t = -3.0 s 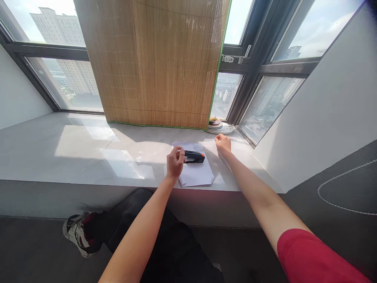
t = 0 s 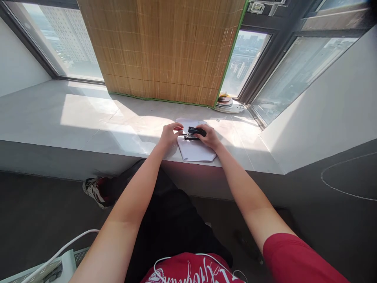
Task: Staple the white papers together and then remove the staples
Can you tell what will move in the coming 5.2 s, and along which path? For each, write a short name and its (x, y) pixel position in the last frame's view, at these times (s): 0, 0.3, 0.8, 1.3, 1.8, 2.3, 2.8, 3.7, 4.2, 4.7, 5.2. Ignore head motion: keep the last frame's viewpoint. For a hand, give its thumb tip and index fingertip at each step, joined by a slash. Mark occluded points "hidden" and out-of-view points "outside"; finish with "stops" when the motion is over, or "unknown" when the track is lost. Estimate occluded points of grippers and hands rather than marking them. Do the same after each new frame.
black stapler: (195, 134) (195, 133) (195, 134) (195, 139) (210, 123) (218, 128) (214, 128) (209, 128) (207, 129) (204, 131) (204, 131)
stack of white papers: (196, 142) (196, 142) (196, 142) (196, 142) (196, 142) (189, 142) (192, 140) (193, 143) (192, 148) (191, 151) (190, 150)
left hand: (181, 133)/(183, 129) (183, 136)/(183, 128) (178, 137)/(179, 133) (187, 144)/(189, 134) (178, 132)/(174, 132) (170, 134)/(172, 130) (183, 134)/(184, 127) (181, 136)/(184, 127) (193, 142)/(197, 135) (194, 146)/(202, 140) (194, 145)/(201, 139)
right hand: (194, 134)/(195, 130) (195, 134)/(195, 129) (195, 134)/(195, 129) (194, 139)/(192, 134) (212, 123)/(211, 119) (221, 129)/(219, 125) (216, 128)/(214, 123) (208, 128)/(207, 124) (205, 129)/(201, 125) (202, 130)/(197, 126) (202, 130)/(197, 126)

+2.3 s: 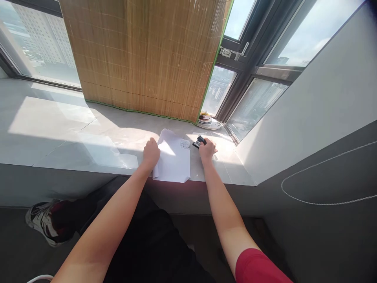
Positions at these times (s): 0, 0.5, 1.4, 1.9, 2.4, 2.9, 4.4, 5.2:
black stapler: (200, 142) (197, 142) (192, 142) (190, 143) (187, 145) (187, 145) (186, 146) (184, 147)
stack of white papers: (173, 156) (176, 155) (177, 158) (176, 163) (175, 166) stops
left hand: (154, 148)/(156, 144) (167, 148)/(168, 141) (166, 150)/(168, 141) (177, 156)/(181, 149) (178, 160)/(185, 154) stops
right hand: (203, 144)/(201, 140) (198, 143)/(197, 138) (192, 143)/(190, 139) (189, 144)/(185, 140) (186, 145)/(181, 141) (186, 145)/(181, 140) (184, 146)/(180, 143) (184, 148)/(179, 147)

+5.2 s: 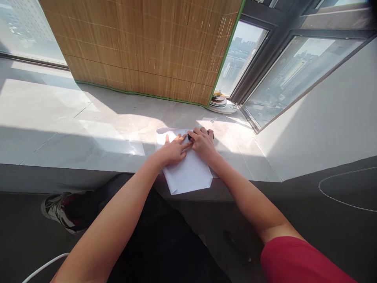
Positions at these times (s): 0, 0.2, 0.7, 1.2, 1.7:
black stapler: (193, 136) (191, 137) (198, 132) (198, 132) (205, 132)
right hand: (194, 138)/(188, 137) (194, 136)/(188, 134) (199, 132)/(194, 127) (200, 132)/(195, 126) (207, 131)/(203, 127)

